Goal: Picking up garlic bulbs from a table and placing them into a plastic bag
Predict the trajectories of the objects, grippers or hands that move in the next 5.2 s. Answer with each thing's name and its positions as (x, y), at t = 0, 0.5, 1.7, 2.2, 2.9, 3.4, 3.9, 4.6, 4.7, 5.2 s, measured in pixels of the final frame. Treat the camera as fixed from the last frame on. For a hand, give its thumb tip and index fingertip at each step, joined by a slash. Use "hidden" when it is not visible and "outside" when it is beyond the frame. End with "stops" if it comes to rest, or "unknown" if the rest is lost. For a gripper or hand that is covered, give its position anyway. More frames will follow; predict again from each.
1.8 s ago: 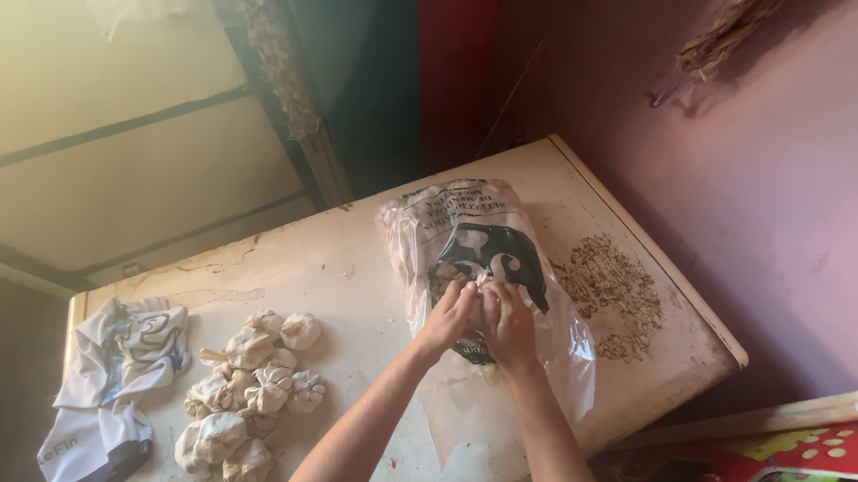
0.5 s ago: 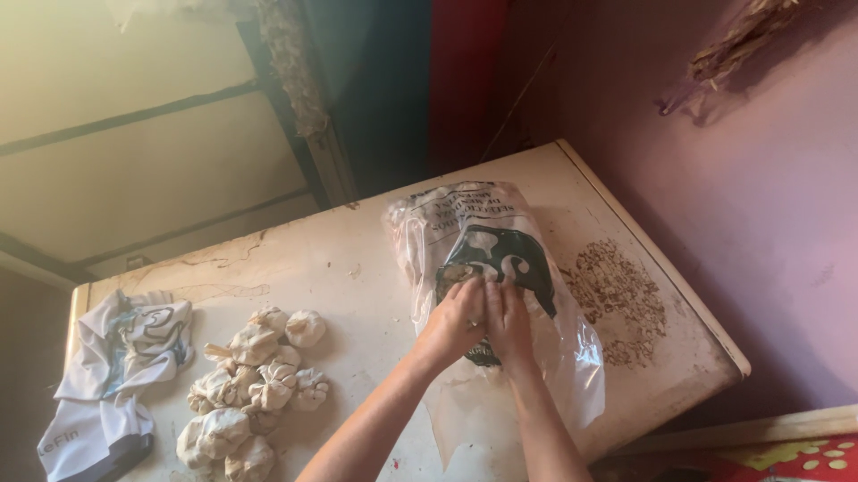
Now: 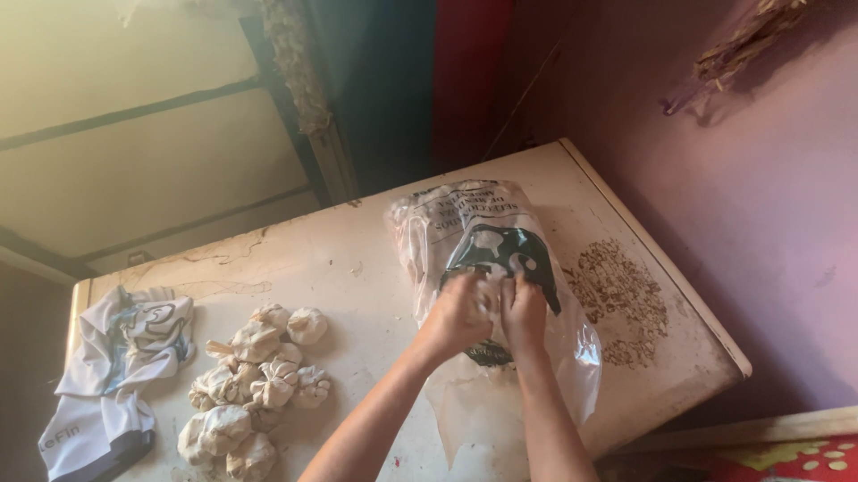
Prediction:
white garlic bulb: (488, 300) (485, 303) (467, 297) (468, 297) (467, 295) (464, 292) (470, 299) stops
left hand: (489, 327)/(481, 276) (471, 275)/(479, 287) (478, 281)/(472, 299) (481, 287)/(469, 295) (466, 274)/(471, 294) (479, 277)/(473, 286) (475, 283)/(477, 300) (473, 280)/(471, 288) (478, 284)/(474, 290) (469, 282)/(478, 296)
right hand: (508, 274)/(505, 302) (478, 310)/(482, 277) (482, 310)/(483, 288) (482, 305)/(483, 292) (503, 295)/(493, 285) (479, 311)/(481, 286) (502, 297)/(493, 292) (472, 323)/(479, 287) stops

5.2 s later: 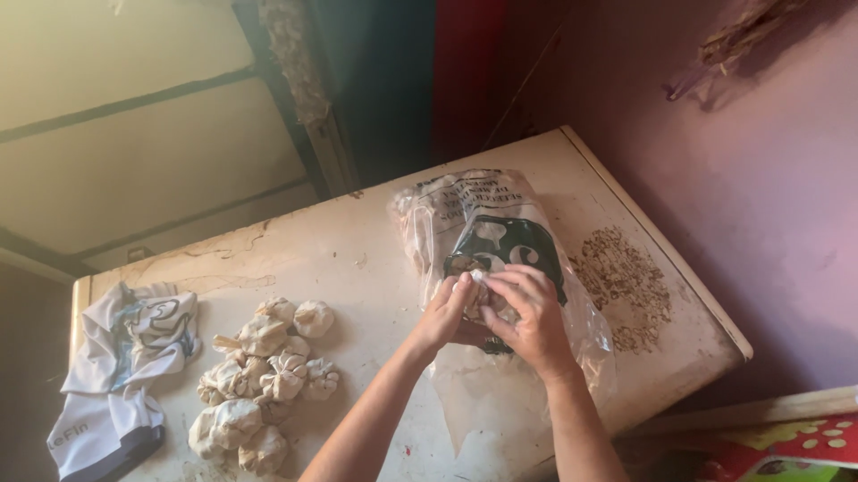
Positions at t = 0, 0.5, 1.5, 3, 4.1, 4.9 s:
white garlic bulb: (476, 288) (465, 285) (471, 290) (361, 350) (368, 356) (399, 369)
left hand: (477, 270)/(484, 283) (475, 275)/(471, 280) (477, 296)/(467, 280) (357, 346)/(362, 344) (354, 327)/(355, 345) (330, 321)/(312, 342)
right hand: (478, 307)/(482, 280) (475, 305)/(477, 277) (470, 300)/(474, 280) (372, 355)/(374, 343) (383, 357)/(388, 349) (418, 375)/(412, 352)

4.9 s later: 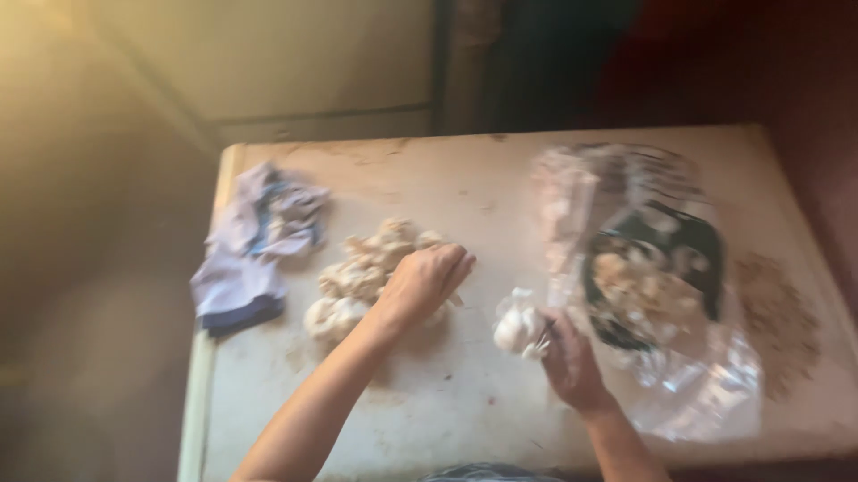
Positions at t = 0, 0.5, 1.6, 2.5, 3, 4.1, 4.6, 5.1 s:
white garlic bulb: (520, 328) (651, 356) (531, 287) (341, 297) (573, 312) (632, 306) (613, 291) (641, 292)
left hand: (473, 260)/(449, 275) (654, 303)/(673, 283) (517, 265)/(537, 271) (331, 308)/(346, 282) (582, 344)/(575, 286) (651, 352)/(648, 286) (634, 293)/(639, 271) (621, 271)/(642, 270)
right hand: (543, 342)/(534, 316) (670, 383)/(659, 354) (571, 291)/(553, 277) (496, 309)/(497, 296) (605, 341)/(635, 284) (669, 279)/(647, 304) (650, 294)/(650, 275) (644, 307)/(655, 266)

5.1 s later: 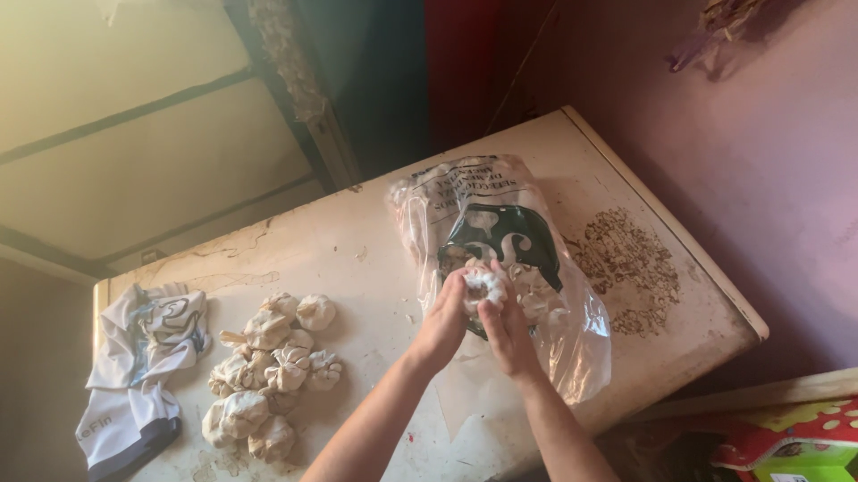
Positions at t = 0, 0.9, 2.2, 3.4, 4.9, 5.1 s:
white garlic bulb: (484, 288) (476, 286) (508, 281) (424, 341) (251, 372) (251, 372)
left hand: (461, 275)/(484, 266) (464, 288)/(472, 261) (497, 304)/(491, 268) (414, 394)/(384, 342) (248, 402)/(222, 370) (256, 402)/(234, 372)
right hand: (481, 302)/(490, 260) (471, 288)/(475, 280) (526, 278)/(500, 269) (441, 335)/(430, 326) (478, 283)/(485, 266) (476, 271)/(487, 276)

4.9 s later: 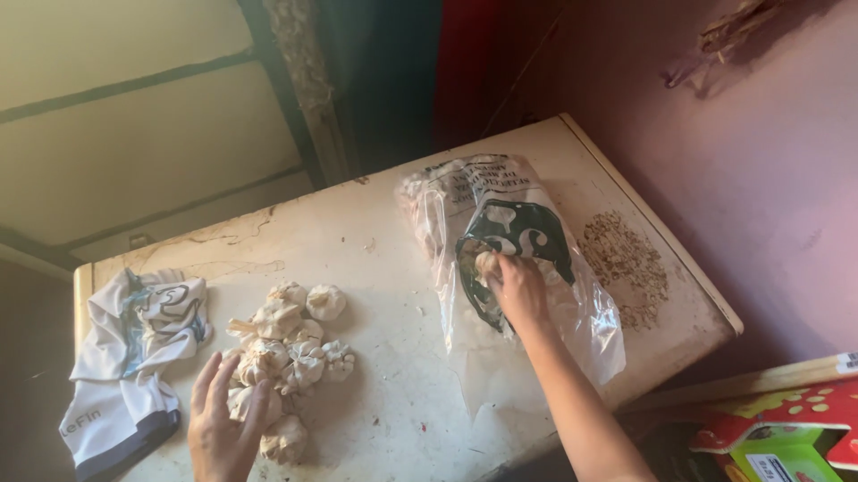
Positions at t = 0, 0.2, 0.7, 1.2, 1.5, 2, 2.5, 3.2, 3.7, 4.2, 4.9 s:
cream garlic bulb: (488, 264) (486, 262) (507, 291) (413, 367) (210, 454) (238, 444) hidden hidden (253, 447) stops
white garlic bulb: hidden hidden hidden hidden hidden hidden hidden hidden (516, 268) (520, 264) (530, 280)
left hand: (266, 388)/(238, 355) (277, 387)/(255, 357) (475, 354)/(464, 311) (431, 383)/(408, 340) (255, 443)/(198, 433) (254, 451)/(214, 436) (271, 423)/(281, 425) (391, 390)/(394, 376) (511, 294)/(495, 261) (512, 261)/(514, 252) (516, 245)/(510, 259)
right hand: (488, 275)/(495, 259) (486, 263)/(495, 269) (522, 296)/(510, 285) (451, 350)/(433, 331) (452, 360)/(438, 341) (466, 349)/(458, 330) (502, 269)/(492, 255) (497, 248)/(522, 228) (538, 262)/(524, 245) (538, 263)/(525, 250) (556, 254)/(541, 267)

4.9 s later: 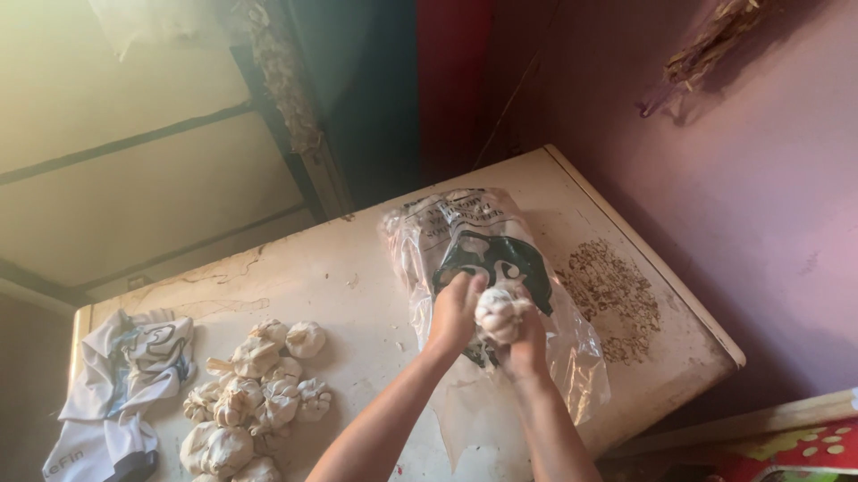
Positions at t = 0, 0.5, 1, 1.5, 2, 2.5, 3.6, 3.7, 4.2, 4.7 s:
white garlic bulb: (499, 313) (506, 303) (471, 312) (481, 298) (480, 310) (476, 309) (479, 315) (479, 318) (479, 320) (479, 313)
left hand: (483, 278)/(480, 293) (501, 338)/(490, 277) (463, 288)/(473, 283) (479, 291)/(476, 277) (504, 352)/(473, 262) (498, 331)/(477, 286) (491, 345)/(481, 282) (492, 345)/(482, 284) (498, 348)/(482, 289) (481, 322)/(476, 283)
right hand: (524, 286)/(508, 300) (532, 295)/(520, 297) (495, 296)/(490, 306) (477, 303)/(476, 283) (476, 300)/(474, 295) (494, 289)/(490, 294) (489, 301)/(479, 302) (490, 298)/(478, 299) (482, 307)/(489, 296) (466, 333)/(478, 289)

